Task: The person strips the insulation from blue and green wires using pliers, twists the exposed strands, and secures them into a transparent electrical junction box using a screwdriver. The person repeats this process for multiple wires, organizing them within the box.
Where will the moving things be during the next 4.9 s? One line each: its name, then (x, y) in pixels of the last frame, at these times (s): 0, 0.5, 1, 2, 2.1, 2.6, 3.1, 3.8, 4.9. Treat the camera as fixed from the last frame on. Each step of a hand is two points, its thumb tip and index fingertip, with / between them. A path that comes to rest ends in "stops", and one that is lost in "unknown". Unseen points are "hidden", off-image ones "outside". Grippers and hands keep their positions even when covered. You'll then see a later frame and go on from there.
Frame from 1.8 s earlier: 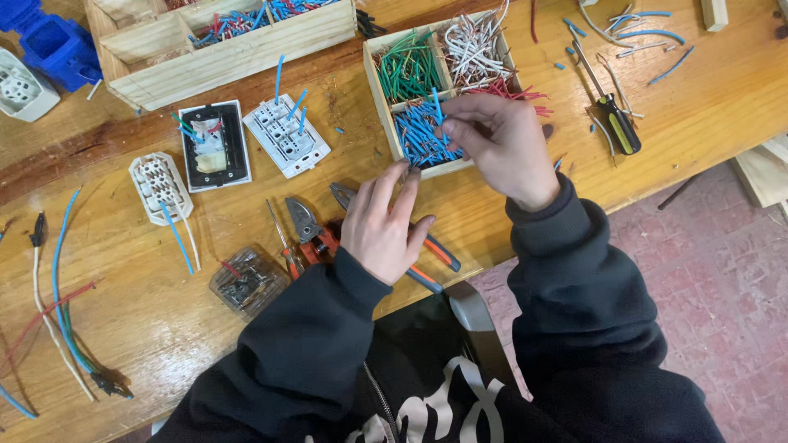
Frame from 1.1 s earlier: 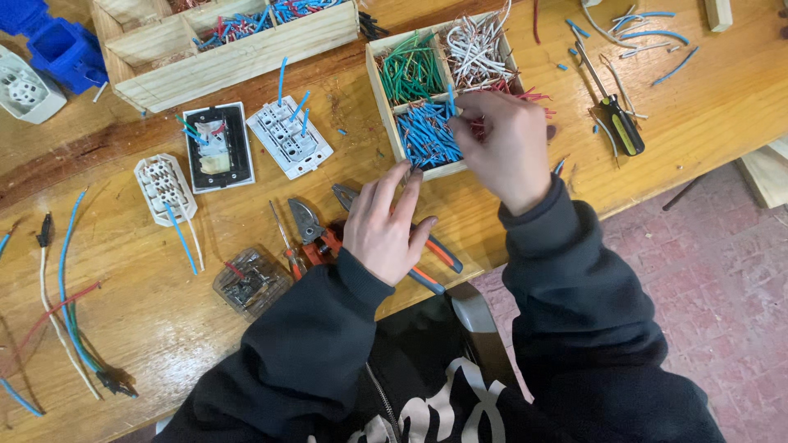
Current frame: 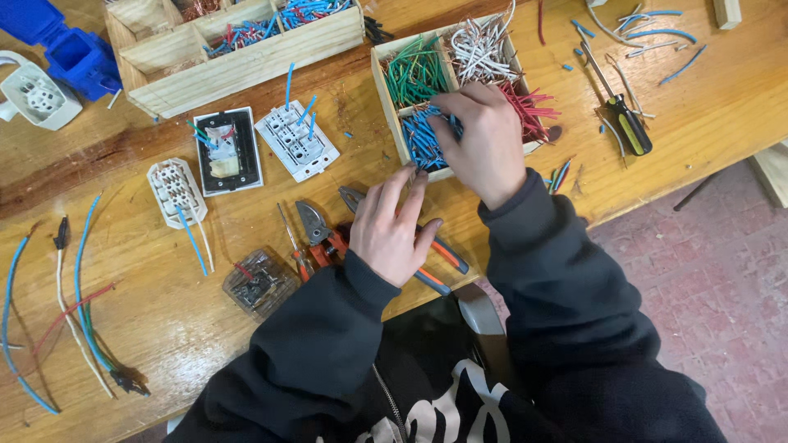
left hand: (436, 217)/(423, 175) (438, 218)/(423, 175) (438, 220)/(423, 176) (438, 219)/(424, 176) (438, 220)/(424, 174) (437, 220)/(424, 175) (408, 224)/(416, 197) (406, 227)/(411, 215) (415, 204)/(417, 199)
right hand: (433, 114)/(432, 101) (445, 149)/(441, 148) (457, 117)/(453, 117) (468, 151)/(465, 148) (464, 151)/(462, 148) (461, 141)/(464, 140) (451, 161)/(438, 169) (429, 152)/(441, 164) (425, 174)/(421, 176)

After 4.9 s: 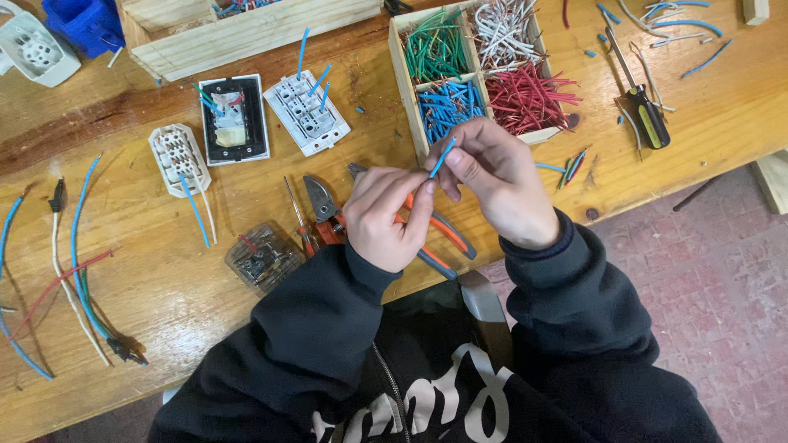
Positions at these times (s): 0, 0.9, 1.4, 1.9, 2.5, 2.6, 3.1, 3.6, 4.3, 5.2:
orange and grey combination pliers: (414, 221) (414, 221) (411, 204) (427, 290) (416, 261) (415, 263) (408, 268) (420, 262) (432, 273) (389, 275)
short blue wire with stripped end: (442, 158) (402, 234) (261, 349) (237, 359) (216, 366) (218, 367) (224, 365) (239, 348) hidden hidden
left hand: (433, 182)/(435, 177) (403, 240)/(416, 224) (270, 342)/(290, 333) (241, 349)/(270, 349) (225, 357)/(245, 360) (228, 357)/(249, 362) (239, 357)/(256, 364) (251, 345)/(260, 340) (232, 337)/(249, 340) (200, 348)/(213, 344)
right hand: (447, 150)/(442, 152) (406, 249)/(414, 241) (387, 247)/(401, 224) (369, 342)/(389, 350) (376, 303)/(393, 300) (374, 305)/(391, 302) (358, 309)/(385, 314) (398, 314)/(386, 303) (397, 330)/(365, 284) (346, 345)/(318, 290)

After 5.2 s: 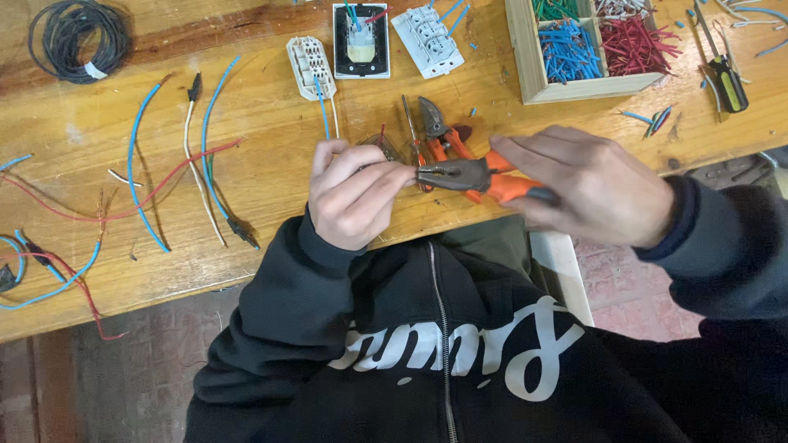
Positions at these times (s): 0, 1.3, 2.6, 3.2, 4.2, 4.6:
orange and grey combination pliers: (513, 176) (503, 173) (509, 170) (510, 170) (508, 164) (509, 160)
left hand: (406, 170)/(410, 173) (393, 165)/(401, 171) (403, 176)/(411, 177) (414, 187)/(411, 165) (399, 171)/(403, 195) (398, 169)/(403, 193)
right hand: (504, 204)/(495, 145) (500, 188)/(488, 144) (508, 191)/(490, 143) (511, 194)/(491, 145) (507, 187)/(487, 136) (512, 144)/(493, 122)

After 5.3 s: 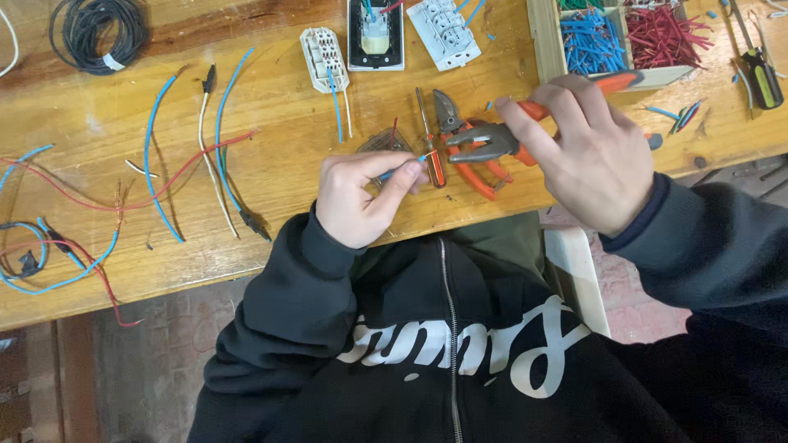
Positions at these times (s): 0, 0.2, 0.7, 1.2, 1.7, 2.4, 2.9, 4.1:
orange and grey combination pliers: (538, 133) (531, 139) (529, 144) (535, 145) (534, 145) (538, 149) stops
short blue wire with stripped end: (403, 167) (409, 174) (410, 189) (418, 174) stops
left hand: (418, 164)/(423, 174) (422, 169)/(428, 187) (423, 182)/(427, 210) (428, 176)/(431, 167) (422, 175)/(435, 164) (424, 186)/(432, 175) (423, 173)/(433, 189) (425, 180)/(438, 168)
right hand: (546, 119)/(507, 102) (538, 114)/(495, 104) (517, 108)/(497, 107) (546, 115)/(526, 126) (543, 121)/(519, 124) (543, 123)/(520, 127) (545, 120)/(523, 127) (555, 126)/(523, 127)

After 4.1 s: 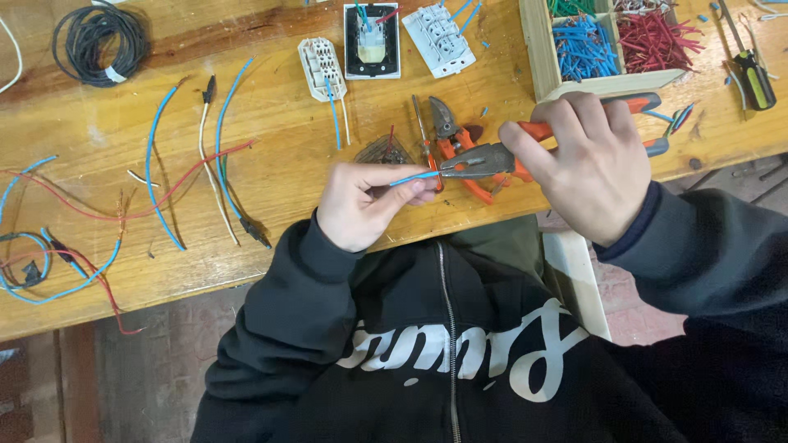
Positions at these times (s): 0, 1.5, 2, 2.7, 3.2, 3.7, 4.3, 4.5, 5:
short blue wire with stripped end: (415, 178) (420, 172) (416, 173) (413, 172) (413, 169) (411, 170) (394, 160) (405, 166) (409, 171)
left hand: (421, 185)/(433, 173) (416, 172)/(427, 183) (419, 177)/(428, 182) (414, 176)/(416, 167) (406, 172)/(415, 178) (397, 171)/(406, 165) (386, 161)/(392, 155) (398, 168)/(404, 165) (402, 170)/(408, 178)
right hand: (548, 130)/(516, 132) (550, 131)/(518, 126) (544, 137)/(511, 130) (549, 136)/(511, 127) (548, 137)/(511, 126) (551, 152)/(506, 132) (558, 142)/(528, 124) (562, 145)/(520, 125) (554, 138)/(516, 121)

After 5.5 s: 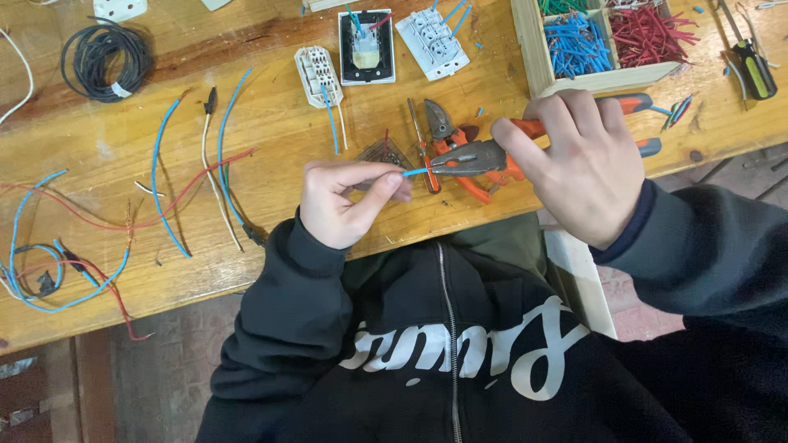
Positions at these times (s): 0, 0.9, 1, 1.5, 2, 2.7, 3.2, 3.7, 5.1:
orange and grey combination pliers: (527, 148) (520, 157) (520, 157) (521, 160) (518, 169) (522, 182) (537, 166) (527, 149) (529, 149)
short blue wire with stripped end: (404, 174) (400, 179) (401, 180) (400, 183) (405, 187) (406, 189) (373, 167) (398, 192) (402, 200)
left hand: (399, 175)/(405, 182) (411, 185)/(406, 167) (410, 181)/(416, 178) (421, 202)/(416, 170) (422, 194)/(416, 176) (420, 191)/(424, 180) (382, 164)/(381, 161) (413, 183)/(423, 198) (419, 189)/(427, 205)
right hand: (540, 131)/(507, 128) (534, 154)/(494, 135) (531, 149)/(496, 133) (527, 162)/(495, 140) (530, 169)/(490, 148) (526, 183)/(490, 177) (546, 170)/(504, 154) (541, 124)/(503, 119) (530, 129)/(500, 124)

